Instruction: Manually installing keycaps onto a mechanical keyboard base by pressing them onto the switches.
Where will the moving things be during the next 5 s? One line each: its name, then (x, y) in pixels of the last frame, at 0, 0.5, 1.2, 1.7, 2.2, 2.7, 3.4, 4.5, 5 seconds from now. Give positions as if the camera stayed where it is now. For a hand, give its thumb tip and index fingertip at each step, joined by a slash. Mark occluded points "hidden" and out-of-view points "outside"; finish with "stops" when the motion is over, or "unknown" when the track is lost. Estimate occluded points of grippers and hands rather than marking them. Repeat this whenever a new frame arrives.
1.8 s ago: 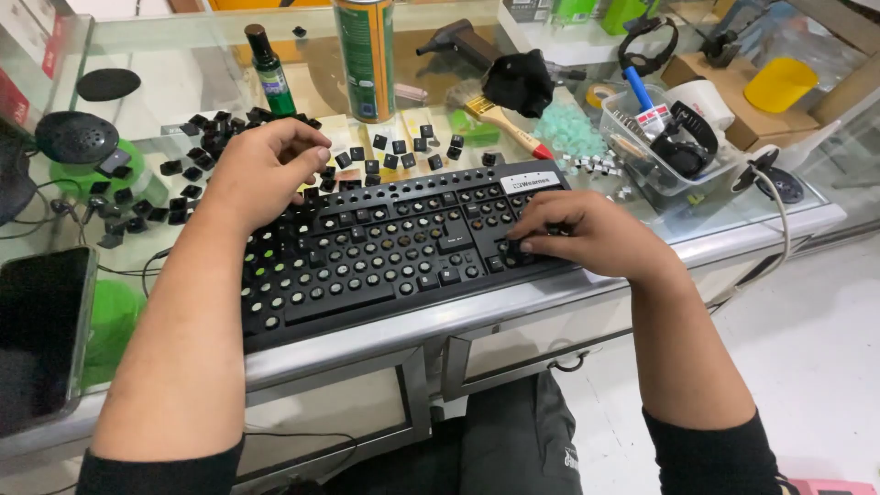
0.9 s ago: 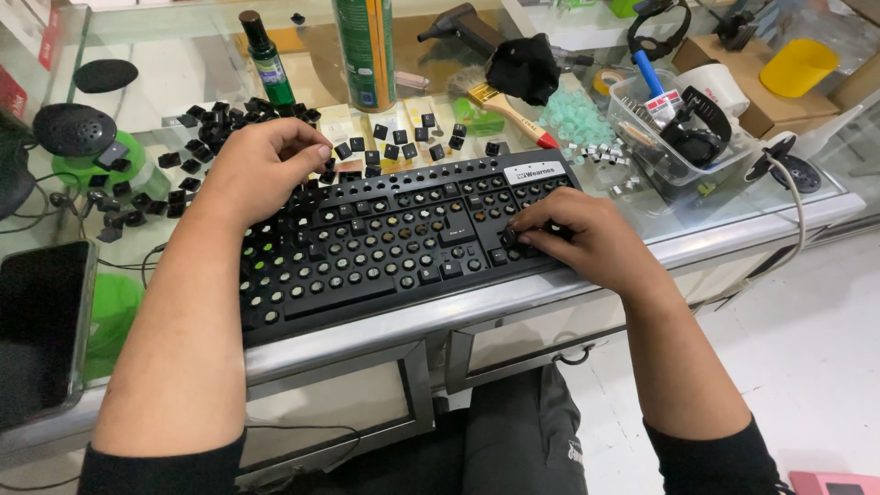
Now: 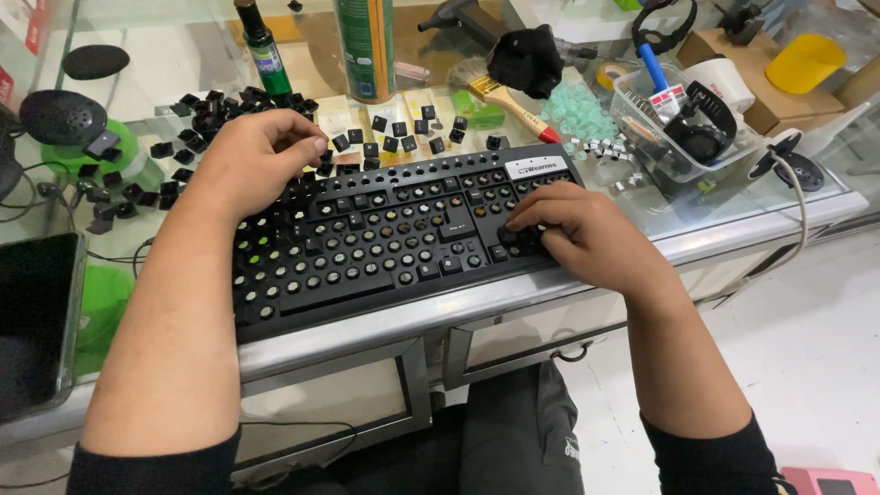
black square keycap: hidden hidden hidden hidden hidden hidden (314, 126) (457, 95) (455, 107)
left hand: (316, 144)/(322, 138) (314, 148)/(322, 141) (314, 145)/(321, 140) (317, 148)/(323, 142) (168, 73)/(171, 64) (260, 168)/(264, 175) (309, 123)/(322, 108) (182, 95)/(199, 86) (266, 170)/(245, 189)
right hand: (542, 222)/(509, 227) (517, 235)/(511, 227) (515, 236)/(508, 229) (514, 241)/(514, 237) (489, 111)/(481, 114) (368, 126)/(363, 122) (328, 136)/(324, 110) (456, 100)/(460, 96) (437, 64)/(443, 66)

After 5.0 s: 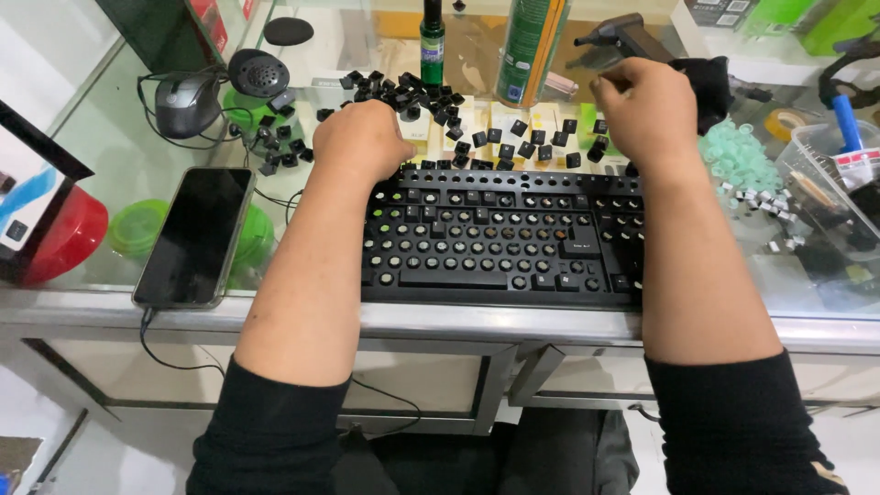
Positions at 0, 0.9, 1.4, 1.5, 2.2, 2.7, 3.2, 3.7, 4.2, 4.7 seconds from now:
black square keycap: hidden (485, 114) (488, 118) (493, 121) (500, 136) (517, 177) hidden hidden hidden hidden
left hand: (406, 152)/(385, 165) (485, 124)/(492, 103) (484, 131)/(490, 110) (486, 135)/(496, 110) (487, 145)/(487, 141) (515, 190)/(518, 186) (527, 201)/(526, 199) (524, 201)/(519, 203) (527, 195)/(521, 198) (525, 201)/(520, 206)
right hand: (597, 80)/(600, 84) (497, 121)/(507, 108) (494, 121)/(511, 109) (494, 121)/(506, 111) (519, 128)/(510, 123) (528, 172)/(530, 165) stops

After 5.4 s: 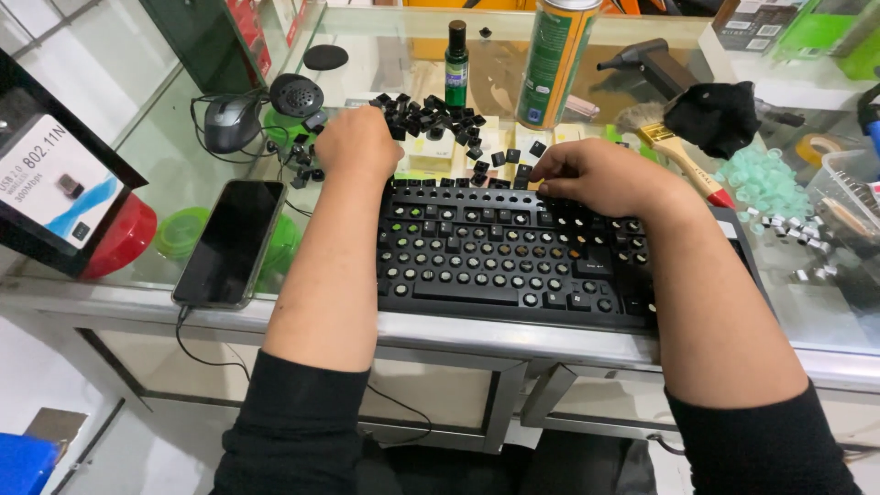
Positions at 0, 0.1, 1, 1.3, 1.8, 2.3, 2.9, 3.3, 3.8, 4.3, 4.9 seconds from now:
black square keycap: hidden hidden (512, 144) (515, 137) (519, 135) (523, 142) (412, 224) (412, 230) (411, 231) (416, 229) hidden
left hand: (380, 140)/(378, 150) (381, 138)/(380, 147) (507, 139)/(503, 130) (505, 144)/(514, 117) (510, 146)/(511, 133) (521, 154)/(535, 132) (409, 235)/(410, 222) (411, 236)/(411, 231) (402, 228)/(411, 228) (406, 231)/(412, 231) (404, 233)/(410, 236)
right hand: (541, 193)/(537, 182) (539, 186)/(533, 180) (515, 158)/(516, 126) (521, 147)/(522, 126) (527, 145)/(529, 128) (530, 139)/(546, 103) (525, 155)/(519, 83) (526, 158)/(518, 85) (521, 203)/(510, 189) stops

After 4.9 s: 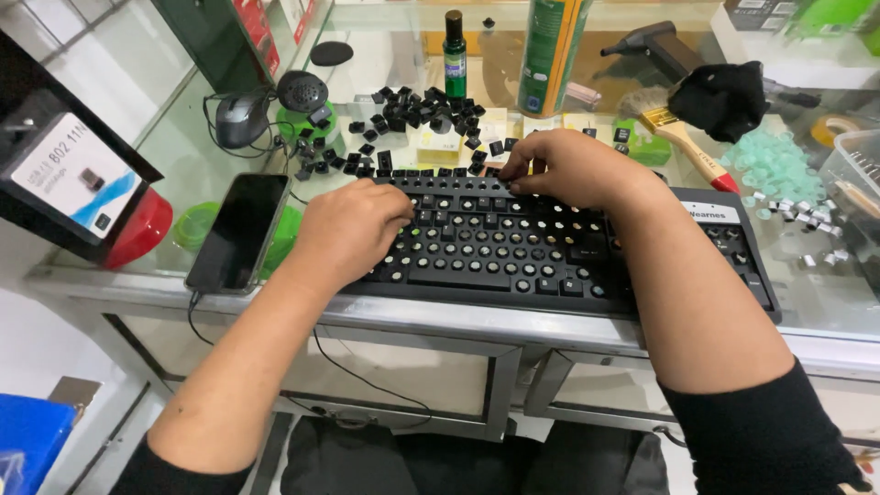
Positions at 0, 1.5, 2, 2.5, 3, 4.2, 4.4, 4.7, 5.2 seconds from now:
long black keycap: hidden hidden hidden (472, 171) (539, 100) (764, 266) (763, 272) (776, 257) (716, 293)
left hand: (401, 218)/(407, 221) (436, 145)/(446, 148) (457, 215)/(480, 197) (469, 190)/(461, 163) (437, 175)/(436, 158) (440, 184)/(431, 184) stops
right hand: (517, 189)/(507, 178) (485, 157)/(471, 139) (512, 154)/(490, 137) (484, 179)/(475, 158) (539, 119)/(536, 89) (770, 274)/(760, 254) (766, 282)/(758, 266) (785, 265)/(779, 245) (726, 304)/(713, 282)

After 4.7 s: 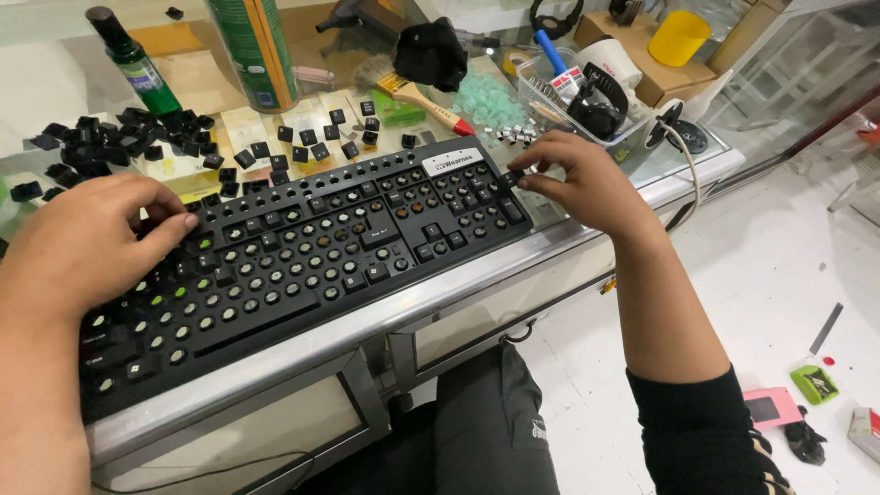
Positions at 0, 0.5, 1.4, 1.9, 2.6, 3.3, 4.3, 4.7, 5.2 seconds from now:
long black keycap: (512, 177) (485, 224) (479, 228) (476, 229) (479, 229) hidden hidden hidden hidden
black square keycap: hidden hidden hidden hidden hidden hidden hidden (77, 154) (162, 184)
left hand: (189, 221)/(178, 224) (187, 221)/(175, 223) (188, 223)/(175, 226) (191, 221)/(177, 221) (75, 152)/(67, 163) (22, 161)/(29, 173) (9, 177)/(40, 158) (61, 165)/(74, 137) (145, 173)/(147, 161)
right hand: (519, 182)/(510, 167) (494, 229)/(480, 215) (491, 228)/(479, 220) (491, 229)/(485, 230) (500, 195)/(466, 199) (279, 110)/(253, 105) (257, 123)/(234, 104) (255, 121)/(228, 100) (185, 197)/(163, 171)

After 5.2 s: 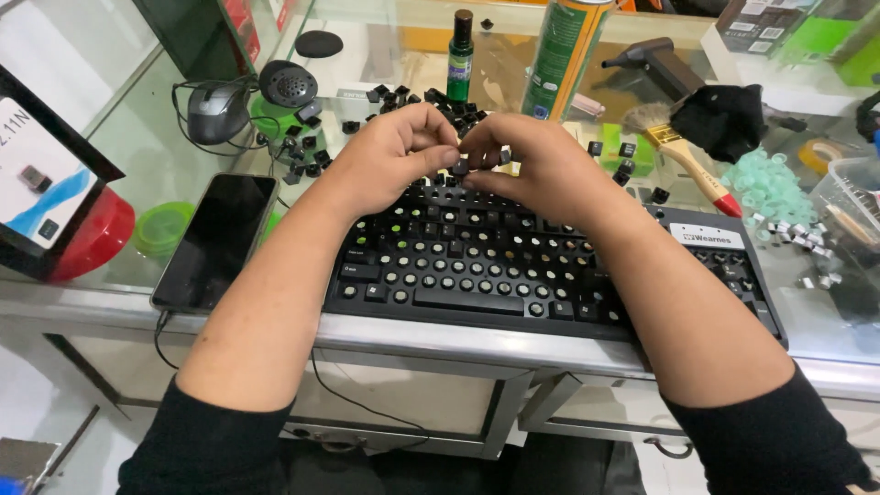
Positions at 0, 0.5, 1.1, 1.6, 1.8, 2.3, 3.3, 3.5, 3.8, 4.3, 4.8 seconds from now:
black square keycap: (461, 166) (505, 156) (568, 131) (564, 140) (563, 139) hidden hidden hidden hidden hidden hidden
black square keycap: hidden hidden hidden hidden (368, 134) (450, 173) (515, 205) (523, 210) (524, 215) (527, 221) (510, 218)
left hand: (455, 154)/(459, 145) (406, 131)/(408, 128) (343, 148)/(358, 148) (362, 149)/(346, 157) (362, 125)/(349, 138) (454, 160)/(453, 158) (445, 166)/(446, 165) (444, 167)/(447, 166) (444, 166)/(446, 167) (386, 93)/(381, 112) (354, 162)/(358, 153)
right hand: (468, 183)/(467, 157) (512, 152)/(508, 132) (581, 135)/(568, 128) (576, 148)/(566, 133) (588, 140)/(574, 123) (468, 180)/(468, 152) (529, 216)/(523, 205) (535, 218)/(530, 212) (530, 216)/(527, 212) (536, 219)/(531, 224) (513, 175)/(510, 174)

